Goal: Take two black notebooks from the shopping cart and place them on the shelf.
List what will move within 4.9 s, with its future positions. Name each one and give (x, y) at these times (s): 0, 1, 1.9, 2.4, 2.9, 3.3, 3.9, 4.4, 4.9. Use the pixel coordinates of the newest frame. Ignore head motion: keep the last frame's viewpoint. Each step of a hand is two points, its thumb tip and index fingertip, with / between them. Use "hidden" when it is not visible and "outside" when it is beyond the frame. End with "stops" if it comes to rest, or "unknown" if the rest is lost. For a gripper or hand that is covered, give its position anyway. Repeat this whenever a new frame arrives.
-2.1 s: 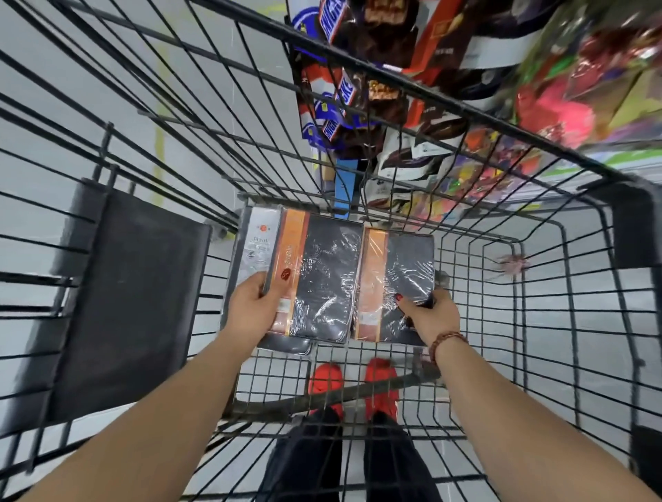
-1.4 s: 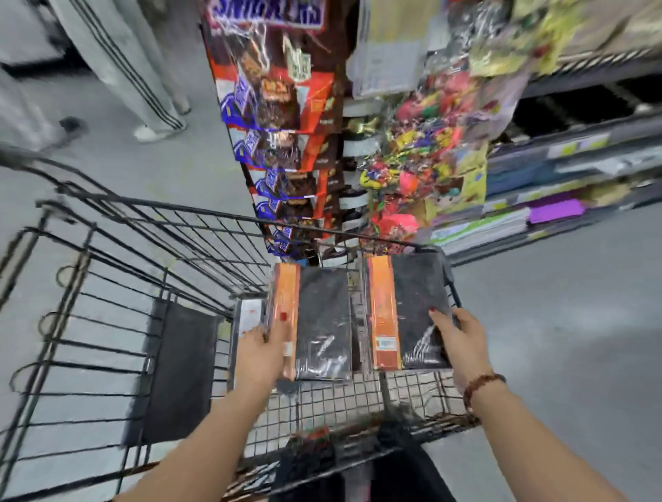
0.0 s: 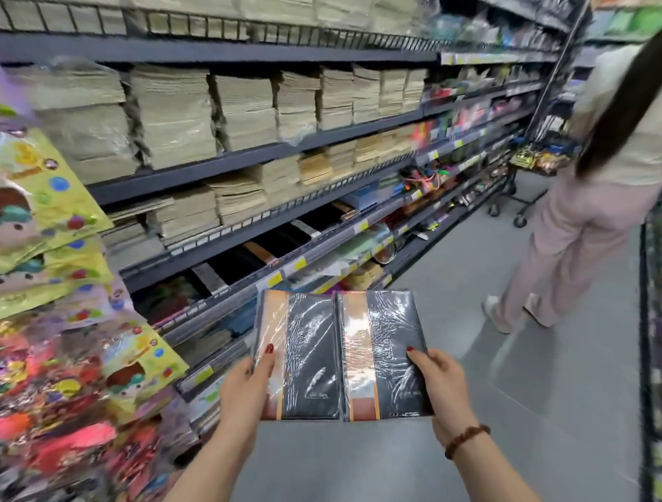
black notebook with orange band: (300, 355) (285, 257) (262, 273) (263, 273) (259, 273) (260, 269) (279, 253) (276, 243) (276, 244)
black notebook with orange band: (383, 355) (325, 241) (293, 249) (289, 245) (279, 247) (280, 246) (295, 242) hidden hidden
left hand: (274, 344)/(272, 373) (268, 266)/(274, 266) (247, 280)/(254, 288) (251, 282)/(240, 285) (246, 283)/(234, 281) (247, 278)/(235, 277) (291, 268)/(264, 265) (279, 250)/(254, 247) (279, 251)/(256, 243)
right hand: (408, 352)/(410, 357) (334, 236)/(341, 236) (298, 248)/(299, 247) (303, 255)/(296, 252) (288, 252)/(283, 252) (289, 253)/(283, 252) (299, 259)/(293, 250) (293, 242)/(289, 237) (293, 243)/(288, 238)

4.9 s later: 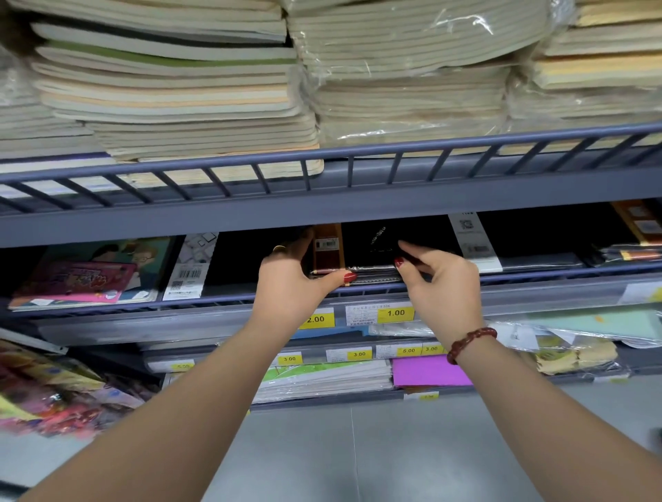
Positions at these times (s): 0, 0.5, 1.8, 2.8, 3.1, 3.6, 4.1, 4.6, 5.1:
left hand: (351, 267)/(315, 217) (281, 294)/(263, 251) unknown
right hand: (403, 258)/(400, 238) (380, 279)/(378, 242) unknown

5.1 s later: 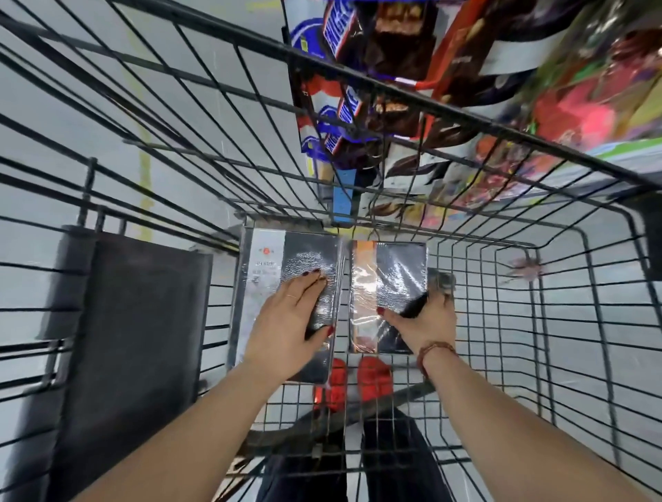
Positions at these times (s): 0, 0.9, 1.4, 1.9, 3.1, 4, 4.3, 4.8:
black notebook with orange band: (389, 296) (347, 284) (297, 300) (298, 300) hidden hidden hidden outside
black notebook with orange band: hidden (414, 273) (391, 297) (399, 295) hidden hidden hidden hidden
left hand: (329, 330)/(322, 281) (336, 292)/(324, 287) (288, 300)/(276, 304) (286, 297)/(255, 297) unknown
right hand: (378, 309)/(424, 296) (361, 287)/(374, 274) (392, 304)/(429, 302) (398, 312)/(428, 306) unknown

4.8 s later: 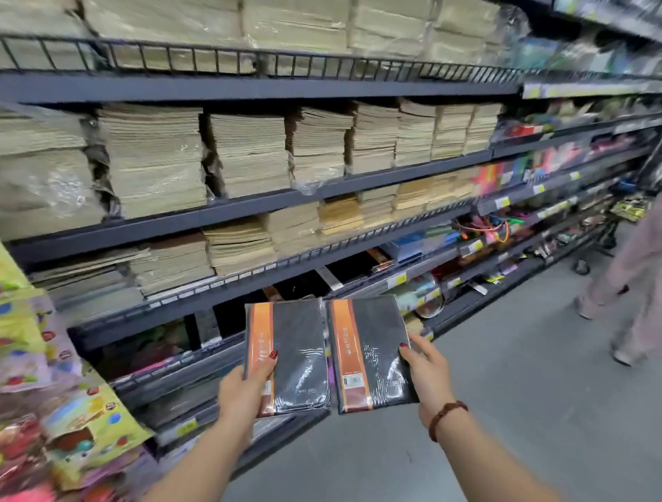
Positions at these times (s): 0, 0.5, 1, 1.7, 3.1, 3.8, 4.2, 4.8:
black notebook with orange band: (289, 356) (311, 348) (274, 339) (262, 326) (258, 315) (285, 296) (288, 287) (287, 291)
black notebook with orange band: (371, 353) (373, 323) (335, 313) (301, 293) (290, 294) stops
left hand: (277, 355)/(274, 362) (300, 346)/(293, 361) (264, 349)/(262, 356) (253, 320)/(233, 345) (244, 317)/(245, 323) (271, 296)/(268, 303) (283, 294)/(275, 295) (278, 292)/(274, 289)
right hand: (399, 349)/(398, 331) (391, 316)/(383, 304) (352, 308)/(349, 299) (301, 292)/(308, 287) (285, 296)/(288, 288) (296, 304)/(294, 282) (297, 288)/(296, 282) (295, 287)/(301, 286)

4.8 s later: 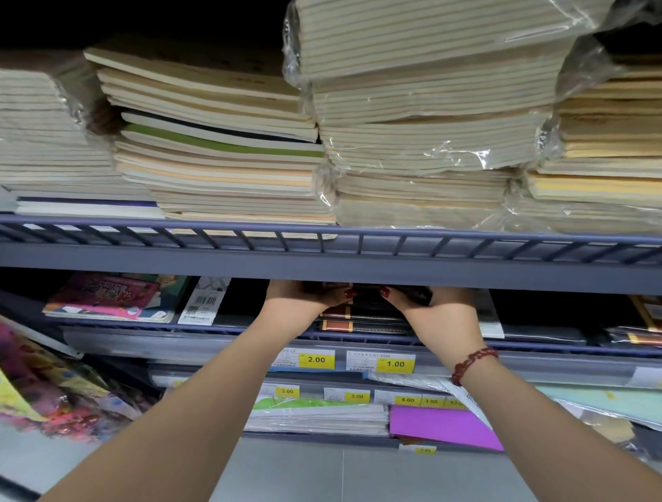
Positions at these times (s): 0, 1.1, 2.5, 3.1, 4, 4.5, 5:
left hand: (343, 283)/(337, 273) (265, 383)/(236, 319) unknown
right hand: (383, 287)/(402, 288) (352, 387)/(359, 322) unknown

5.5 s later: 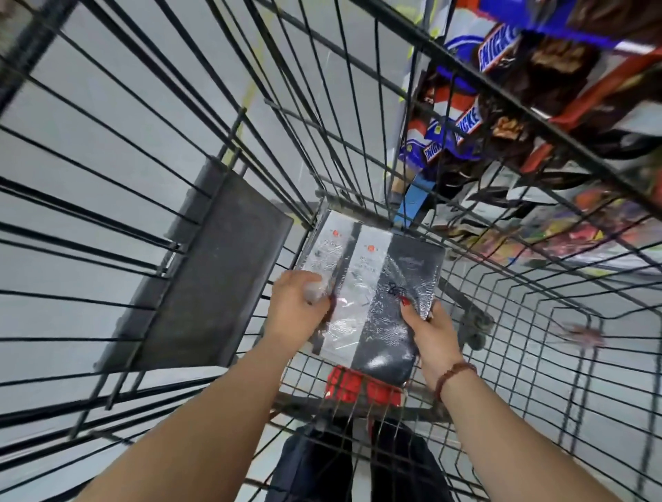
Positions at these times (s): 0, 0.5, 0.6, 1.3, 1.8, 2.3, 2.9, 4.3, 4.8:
black notebook with white band: (381, 305) (441, 322) (440, 324) (441, 331) (456, 339) (639, 464) hidden hidden outside
black notebook with white band: (333, 264) (346, 285) (350, 289) (355, 294) (365, 298) (390, 353) outside outside outside
left hand: (330, 299)/(323, 280) (332, 282)/(312, 280) (333, 283)/(309, 278) (342, 283)/(310, 271) (353, 272)/(329, 262) (352, 278)/(344, 299) unknown
right hand: (399, 300)/(418, 293) (466, 319)/(466, 310) (460, 319)/(465, 316) (468, 324)/(475, 314) (494, 336)/(489, 328) outside unknown

